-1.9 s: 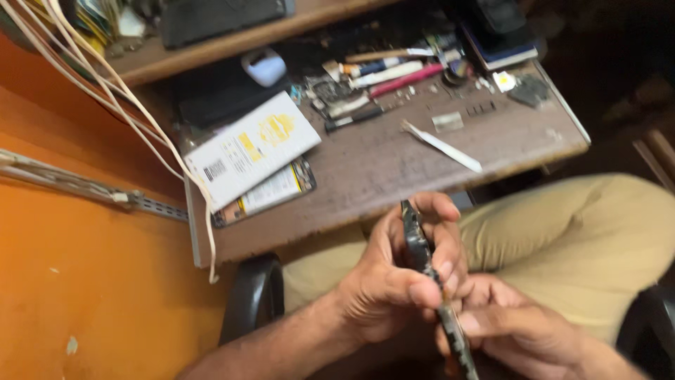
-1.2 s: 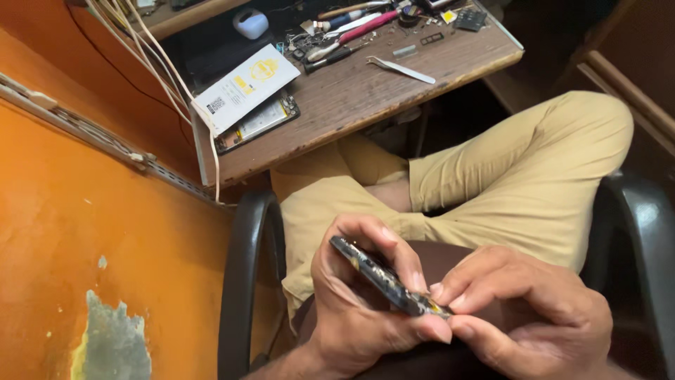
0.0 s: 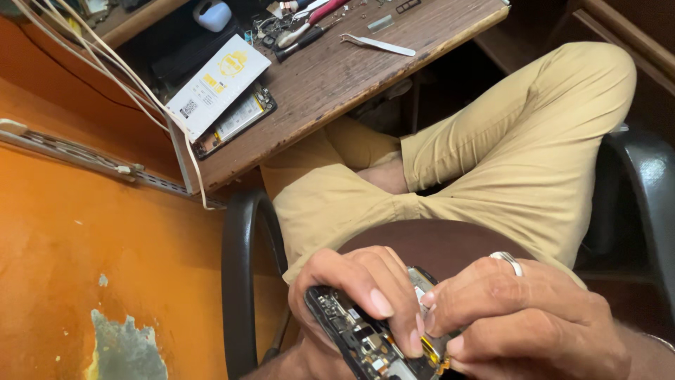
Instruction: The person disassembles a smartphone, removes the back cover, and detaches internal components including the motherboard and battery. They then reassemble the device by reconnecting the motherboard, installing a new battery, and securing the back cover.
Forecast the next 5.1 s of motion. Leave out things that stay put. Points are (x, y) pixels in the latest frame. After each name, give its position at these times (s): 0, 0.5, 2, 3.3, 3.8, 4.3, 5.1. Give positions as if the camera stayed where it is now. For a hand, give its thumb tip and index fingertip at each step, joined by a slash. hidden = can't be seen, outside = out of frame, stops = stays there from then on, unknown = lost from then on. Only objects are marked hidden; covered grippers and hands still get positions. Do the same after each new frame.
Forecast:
black Realme smartphone: (378, 332) (376, 329) outside (284, 22) (283, 22) (278, 23) (276, 30)
left hand: (391, 341)/(369, 294) (388, 349)/(371, 290) (313, 23)/outside (304, 23)/(282, 12) (309, 27)/(283, 13) (302, 25)/(283, 13) outside
right hand: (450, 365)/(465, 341) (446, 363)/(459, 336) (324, 28)/(337, 8) (315, 39)/(327, 20) (315, 32)/(327, 20) (309, 36)/(326, 24) (306, 34)/(326, 27)

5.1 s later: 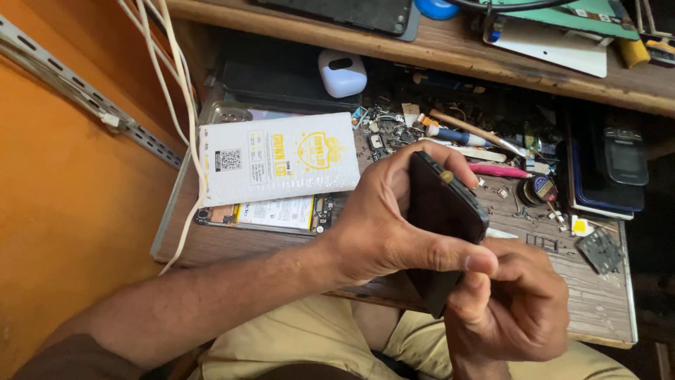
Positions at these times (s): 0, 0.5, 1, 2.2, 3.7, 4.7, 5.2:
black Realme smartphone: (445, 230) (444, 226) (444, 224) (441, 226) (436, 219) (462, 199) (465, 205)
left hand: (489, 265)/(466, 184) (487, 262)/(466, 180) (484, 259)/(463, 180) (484, 263)/(465, 181) (482, 232)/(459, 171) (422, 80)/(500, 111) (436, 79)/(508, 111)
right hand: (475, 267)/(500, 263) (477, 262)/(497, 265) (476, 259)/(496, 264) (475, 262)/(495, 268) (441, 268)/(481, 255) (451, 235)/(459, 214) (454, 241)/(467, 220)

